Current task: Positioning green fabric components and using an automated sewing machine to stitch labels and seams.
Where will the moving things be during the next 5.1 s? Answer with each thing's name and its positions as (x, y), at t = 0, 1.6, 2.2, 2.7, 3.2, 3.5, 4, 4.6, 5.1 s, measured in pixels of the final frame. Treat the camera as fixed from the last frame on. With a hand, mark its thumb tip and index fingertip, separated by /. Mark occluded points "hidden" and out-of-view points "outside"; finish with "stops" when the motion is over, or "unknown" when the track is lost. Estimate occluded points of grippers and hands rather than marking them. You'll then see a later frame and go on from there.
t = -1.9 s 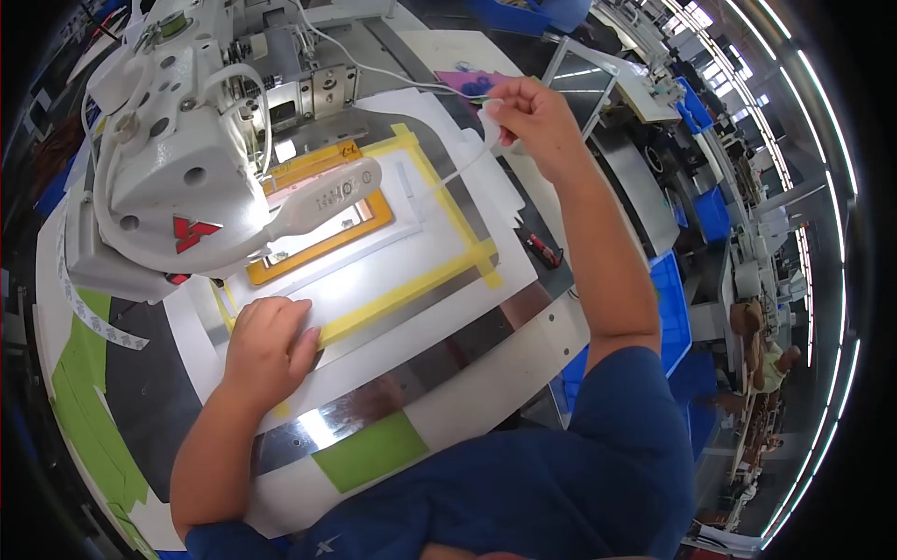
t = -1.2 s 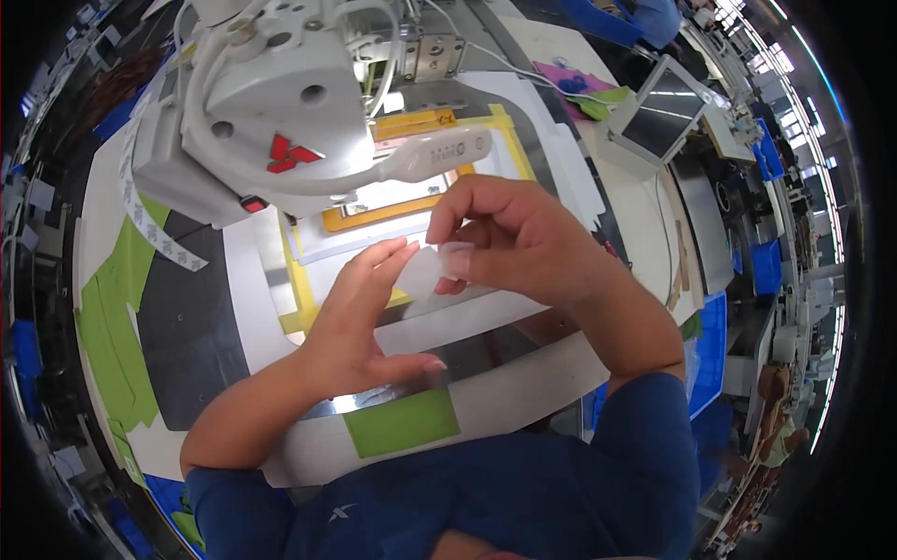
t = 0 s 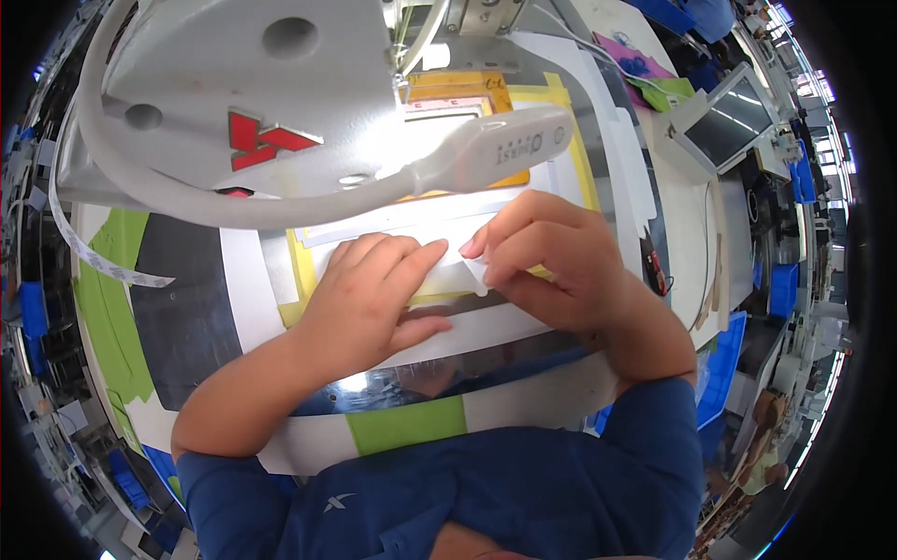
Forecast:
thin white backing sheet: (455, 266) (431, 231) (458, 227) hidden hidden hidden (433, 148) stops
left hand: (441, 318)/(441, 255) (347, 267)/(360, 228) (459, 338)/(469, 250) (445, 341)/(456, 251) (456, 342)/(464, 246) (479, 326)/(482, 231) (484, 332)/(487, 225) (494, 318)/(494, 212) (491, 318)/(492, 214)
right hand: (493, 266)/(493, 269) (513, 237)/(508, 227) (518, 238)/(525, 232) (490, 276)/(473, 226) (495, 256)/(516, 234) (518, 210)/(537, 212) (507, 200)/(506, 152) (504, 201)/(511, 169) (502, 202)/(506, 174)

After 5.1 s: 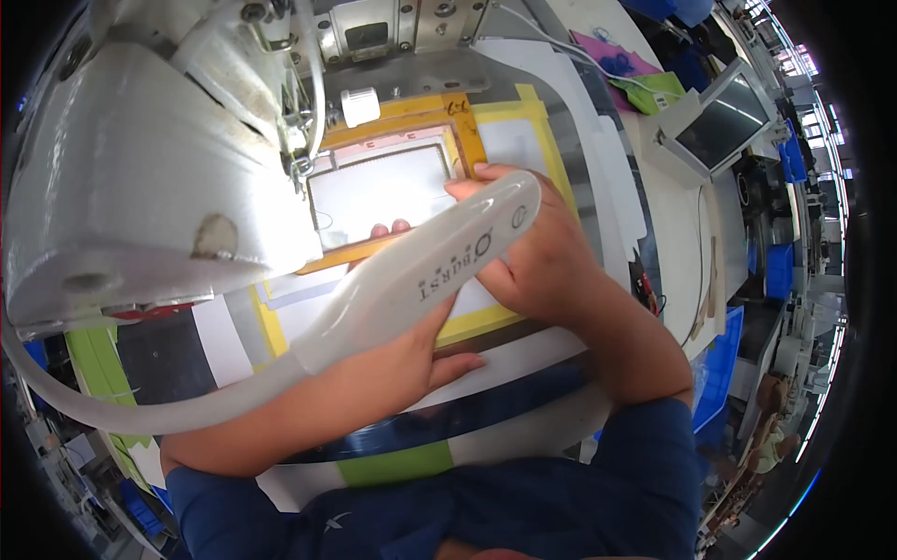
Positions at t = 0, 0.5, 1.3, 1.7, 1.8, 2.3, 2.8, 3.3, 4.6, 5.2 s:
stack of plain green fabric panels: hidden hidden (124, 212) (130, 218) (130, 218) (101, 204) (83, 200) stops
long green fabric panel: (101, 371) (101, 371) (101, 371) (101, 371) (101, 371) (101, 371) (101, 371) (109, 368) (171, 299) (238, 279)
left hand: (470, 360)/(463, 255) (474, 359)/(459, 265) (134, 276)/(124, 267) (113, 345)/(105, 340) (110, 345)/(102, 340) (142, 207)/(123, 189) (88, 249)/(78, 246) (102, 349)/(99, 342) (276, 397)/(223, 334) (271, 369)/(216, 307)
right hand: (472, 244)/(474, 213) (447, 255)/(443, 218) (400, 291)/(383, 239) (472, 311)/(471, 259) (468, 309)/(468, 259) (468, 300)/(466, 253) (466, 308)/(468, 252) (465, 318)/(460, 266) (330, 360)/(313, 300) (390, 340)/(388, 277)

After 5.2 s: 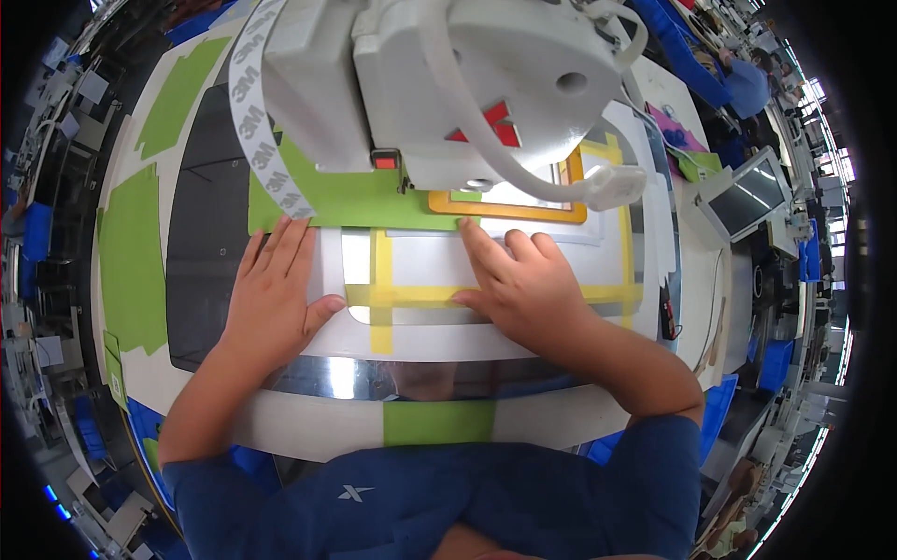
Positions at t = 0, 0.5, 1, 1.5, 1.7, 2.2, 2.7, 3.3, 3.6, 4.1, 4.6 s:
long green fabric panel: (367, 200) (502, 166) (501, 172) (509, 174) (512, 172) (500, 169) (506, 201) (496, 183) (510, 202) (494, 169) (494, 169)
left hand: (341, 304)/(305, 230) (424, 306)/(399, 227) (411, 348)/(409, 259) (407, 362)/(403, 269) (405, 365)/(401, 272) (398, 358)/(405, 268) (441, 349)/(444, 259) (434, 323)/(423, 239) (423, 267)/(418, 189) (355, 256)/(357, 201) (343, 209)/(337, 177)
right hand: (468, 300)/(482, 246) (566, 281)/(585, 247) (563, 300)/(584, 273) (555, 312)/(580, 287) (561, 299)/(590, 288) (551, 303)/(575, 285) (564, 300)/(588, 281) (566, 293)/(589, 276) (586, 269)/(603, 258) (718, 341)/(716, 350) (643, 399)/(660, 396)

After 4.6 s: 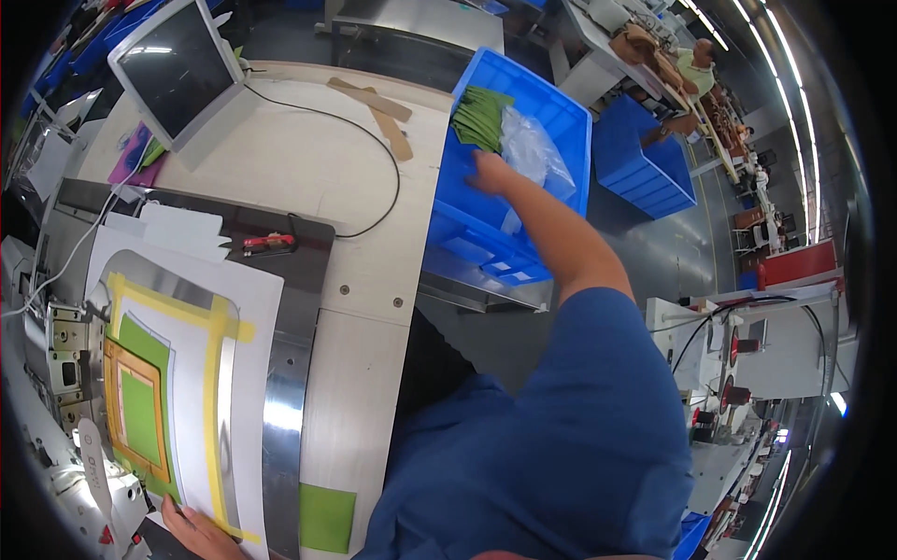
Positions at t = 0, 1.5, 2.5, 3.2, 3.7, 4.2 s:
bundle of green labeled fabric pieces: (476, 126) (461, 176) (478, 175) (275, 111) (248, 152) (247, 169)
right hand: (467, 179)/(475, 153) (470, 185)/(465, 169) (481, 174)/(474, 160) (301, 89)/(289, 85) (281, 150)/(291, 169) (474, 83)/(480, 87)

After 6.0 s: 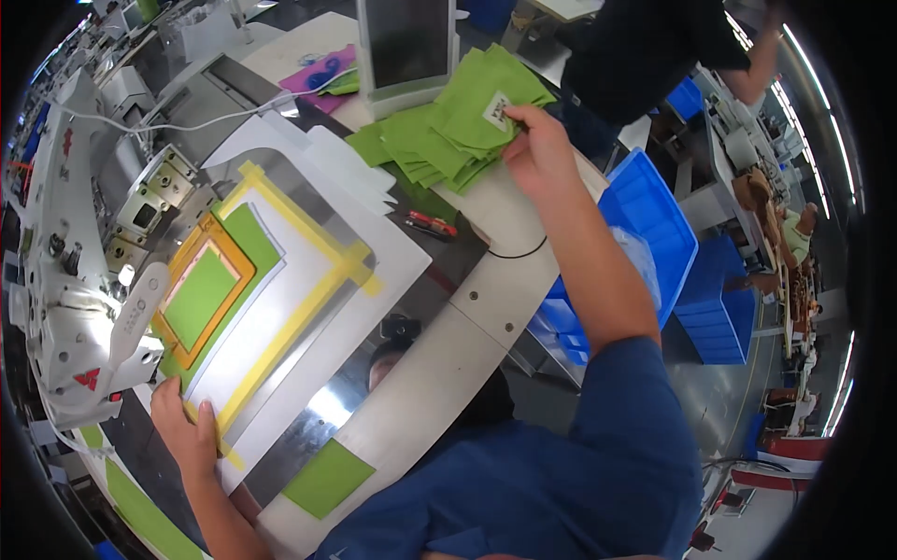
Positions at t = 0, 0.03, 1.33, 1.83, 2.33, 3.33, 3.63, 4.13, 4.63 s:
bundle of green labeled fabric pieces: (484, 104) (472, 102) (413, 128) stops
green fabric piece with white label: hidden hidden (388, 125) (369, 134) (210, 294) hidden hidden hidden hidden
left hand: (200, 412)/(171, 383) (201, 412)/(171, 382) (210, 408)/(181, 377) (214, 411)/(182, 383) (229, 371)/(194, 338) (232, 385)/(196, 351) (227, 388)/(194, 350) (224, 394)/(192, 353) (228, 396)/(192, 355)
right hand: (514, 110)/(503, 101) (498, 103)/(488, 96) (404, 103)/(399, 99) (383, 123)/(371, 119) (211, 267)/(200, 264) (208, 304)/(194, 297) (187, 327)/(181, 320) (181, 304)/(173, 305) (190, 304)/(181, 308)

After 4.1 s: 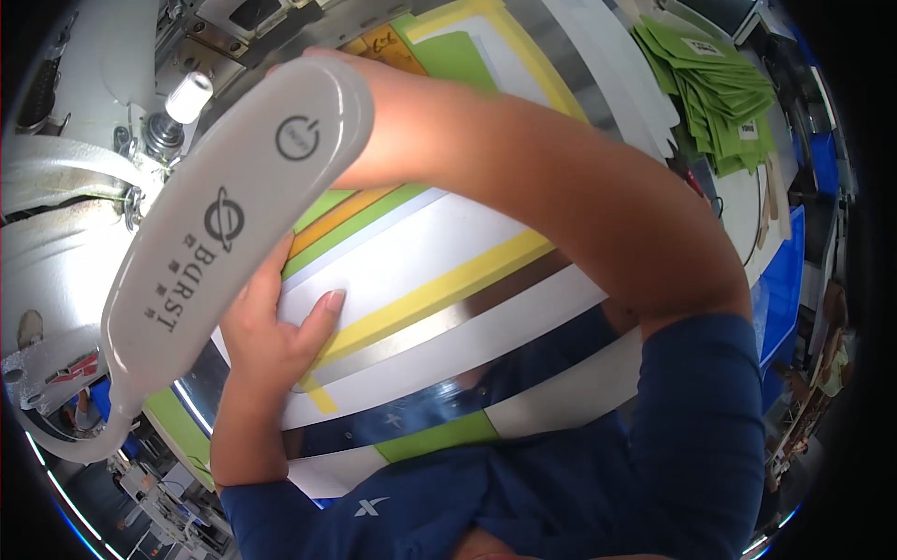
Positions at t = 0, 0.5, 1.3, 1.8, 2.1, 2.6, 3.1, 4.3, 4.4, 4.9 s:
green fabric piece with white label: hidden hidden (348, 157) hidden hidden hidden hidden (405, 211) (427, 212) (427, 212)
left hand: (325, 299)/(289, 232) (330, 302)/(288, 236) (435, 328)/(386, 243) (447, 306)/(393, 218) (447, 310)/(390, 219) (449, 315)/(391, 217) (444, 323)/(384, 210) (474, 385)/(453, 289) (466, 382)/(442, 284) (434, 326)/(396, 218)
right hand: (291, 154)/(274, 152) (306, 157)/(287, 158) (316, 155)/(299, 129) (349, 152)/(308, 129) (342, 149)/(313, 131) (345, 140)/(316, 131) (330, 160)/(287, 144) (374, 204)/(335, 177) (431, 192)/(374, 148) (464, 228)/(436, 151)

